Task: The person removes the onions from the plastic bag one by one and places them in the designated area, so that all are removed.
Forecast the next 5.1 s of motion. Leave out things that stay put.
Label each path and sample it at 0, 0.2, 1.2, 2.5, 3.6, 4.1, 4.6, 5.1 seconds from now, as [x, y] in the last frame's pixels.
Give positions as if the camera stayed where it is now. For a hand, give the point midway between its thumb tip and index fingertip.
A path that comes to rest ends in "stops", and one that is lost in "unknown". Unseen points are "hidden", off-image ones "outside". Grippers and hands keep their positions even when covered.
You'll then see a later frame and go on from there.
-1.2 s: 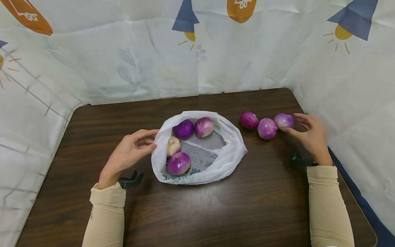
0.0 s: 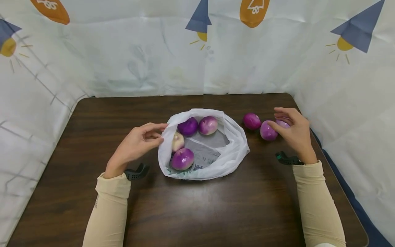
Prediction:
mottled pink-purple onion: [208, 126] [208, 126] [208, 126] [205, 125] [207, 126] [210, 126] [218, 126] [232, 125]
right hand: [268, 118] [259, 116] [219, 121] [200, 126] [204, 128] [208, 128] [217, 128] [231, 128]

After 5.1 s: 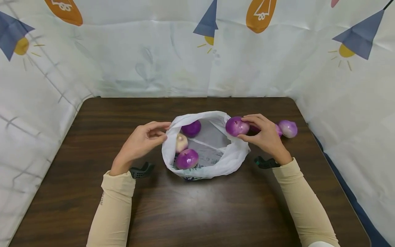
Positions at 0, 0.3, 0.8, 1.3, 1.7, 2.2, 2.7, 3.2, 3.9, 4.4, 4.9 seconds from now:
mottled pink-purple onion: [236, 127] [244, 127] [255, 129] [257, 136] [256, 139] stops
right hand: [235, 130] [244, 130] [256, 132] [256, 139] [252, 142] [252, 144] [254, 141] [242, 135] [212, 134] [194, 140] [185, 151]

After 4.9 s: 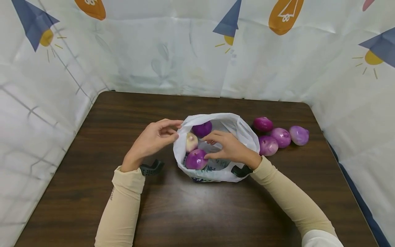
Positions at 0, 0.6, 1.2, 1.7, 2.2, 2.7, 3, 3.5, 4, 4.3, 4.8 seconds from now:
large magenta onion: [197, 160] [197, 160] [196, 161] [205, 156] [219, 149] [234, 144] [242, 143] [255, 144] [266, 144] [273, 146] [288, 149]
right hand: [198, 151] [192, 160] [194, 161] [203, 157] [218, 151] [233, 147] [242, 145] [255, 145] [266, 146] [273, 148] [287, 151]

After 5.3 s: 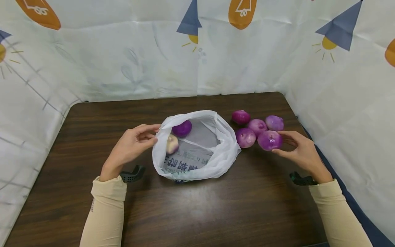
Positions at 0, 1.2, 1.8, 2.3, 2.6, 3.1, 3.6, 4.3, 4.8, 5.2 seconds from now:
large magenta onion: [270, 141] [263, 147] stops
right hand: [271, 143] [271, 145] [266, 137] [243, 133] [228, 131] [202, 130] [185, 129] [179, 128] [173, 128] [171, 129]

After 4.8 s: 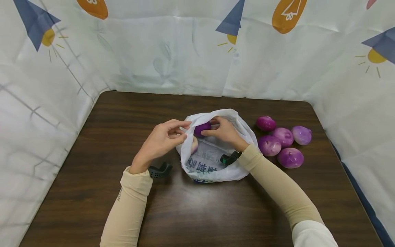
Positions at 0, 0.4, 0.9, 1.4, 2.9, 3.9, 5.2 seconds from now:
dark violet onion: [202, 129] [202, 129] [204, 129] [212, 130] [242, 131] [289, 131] [318, 146]
right hand: [198, 127] [196, 127] [200, 129] [208, 131] [241, 131] [289, 131] [320, 147]

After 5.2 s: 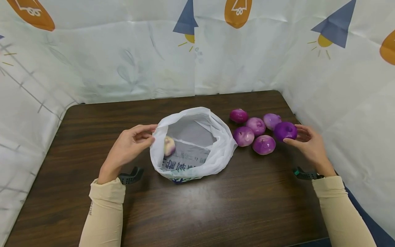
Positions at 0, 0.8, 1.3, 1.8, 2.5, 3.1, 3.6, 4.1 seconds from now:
dark violet onion: [285, 132] [280, 136] stops
white plastic bag: [193, 145] [193, 144] [193, 145] [192, 145] [191, 145] [188, 145] [186, 146] [185, 146]
left hand: [149, 133] [149, 134] [148, 133] [147, 132] [145, 131] [142, 131] [139, 132] [139, 132]
right hand: [288, 133] [283, 136] [292, 134] [290, 125] [245, 120] [215, 120] [187, 126] [166, 137]

